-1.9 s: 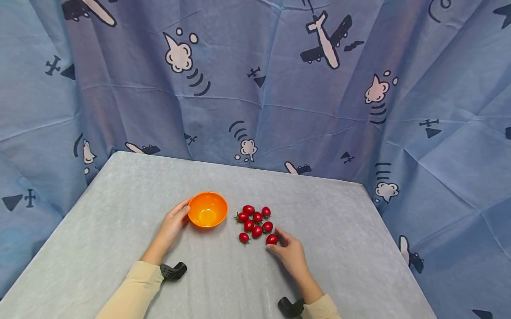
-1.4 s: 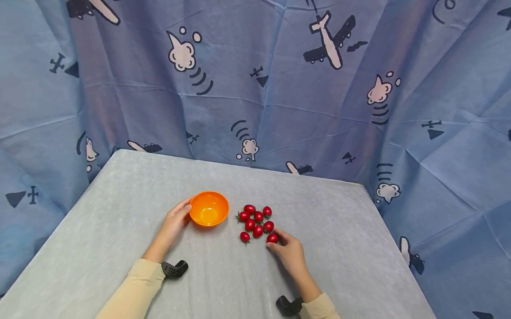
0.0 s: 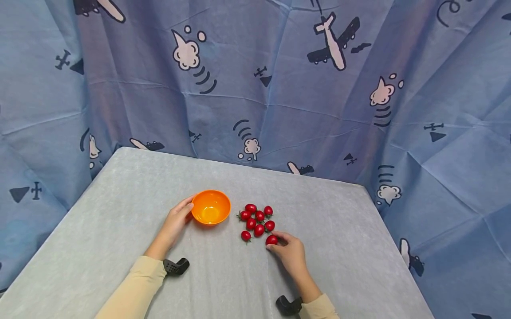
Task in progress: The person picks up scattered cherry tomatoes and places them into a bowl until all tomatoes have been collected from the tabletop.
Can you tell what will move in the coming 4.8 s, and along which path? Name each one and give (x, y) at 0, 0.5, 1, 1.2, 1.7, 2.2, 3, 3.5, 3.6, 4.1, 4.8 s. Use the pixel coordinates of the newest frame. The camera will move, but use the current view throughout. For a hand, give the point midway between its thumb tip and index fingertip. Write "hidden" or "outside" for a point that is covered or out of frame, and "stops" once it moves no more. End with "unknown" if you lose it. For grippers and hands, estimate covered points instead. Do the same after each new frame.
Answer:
red cherry tomato: (272, 240) (271, 240) (269, 239) (268, 236) (262, 228) (255, 221) (244, 213) (236, 209) (234, 206) (227, 200) (218, 192)
right hand: (277, 239) (277, 239) (276, 237) (273, 234) (269, 225) (262, 218) (251, 210) (242, 206) (241, 205) (234, 199) (225, 190)

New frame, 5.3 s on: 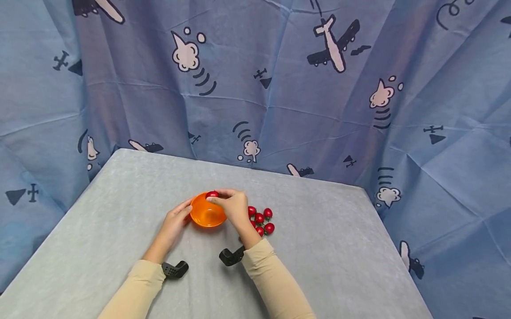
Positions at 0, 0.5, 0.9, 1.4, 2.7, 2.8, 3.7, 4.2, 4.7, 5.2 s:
red cherry tomato: (212, 196) (208, 201) (206, 204) (203, 209) (201, 215) (201, 215) (203, 216) (208, 218) (213, 219) (213, 219)
right hand: (220, 194) (216, 199) (213, 202) (211, 207) (209, 214) (209, 214) (210, 213) (211, 210) (219, 209) (248, 213)

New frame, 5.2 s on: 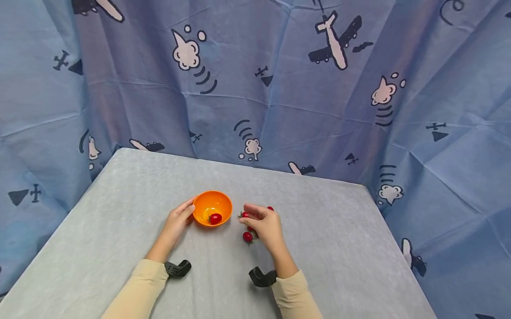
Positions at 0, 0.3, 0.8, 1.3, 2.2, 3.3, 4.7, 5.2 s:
right hand: (250, 211) (260, 215) (271, 218) (279, 221) (282, 223) (279, 223) (285, 218) (283, 215)

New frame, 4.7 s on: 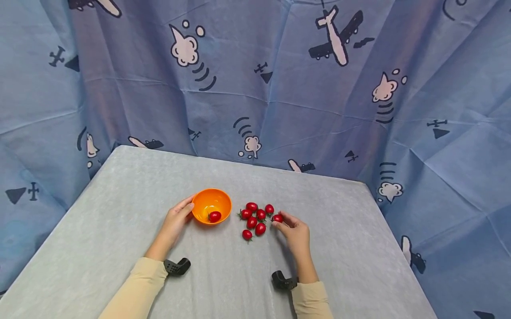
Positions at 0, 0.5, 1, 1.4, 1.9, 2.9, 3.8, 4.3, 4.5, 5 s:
red cherry tomato: (277, 219) (275, 216) (267, 211) (260, 209) (248, 205) (231, 205) (218, 201) (212, 203) (211, 202) (208, 203)
right hand: (285, 216) (282, 213) (274, 208) (266, 206) (255, 202) (237, 202) (224, 198) (219, 199) (217, 199) (214, 200)

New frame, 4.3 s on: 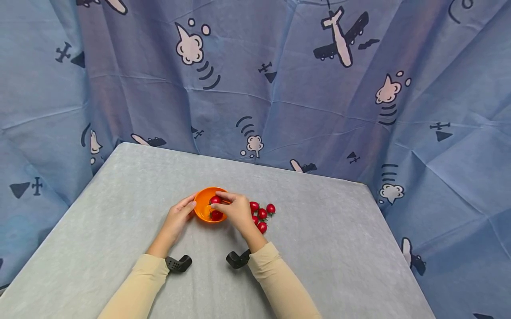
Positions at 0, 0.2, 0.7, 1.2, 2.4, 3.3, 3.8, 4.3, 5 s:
red cherry tomato: (215, 201) (214, 201) (210, 202) (207, 204) (204, 206) stops
right hand: (222, 198) (220, 198) (216, 199) (213, 202) (211, 205) (211, 204) (218, 202) (235, 203) (261, 211)

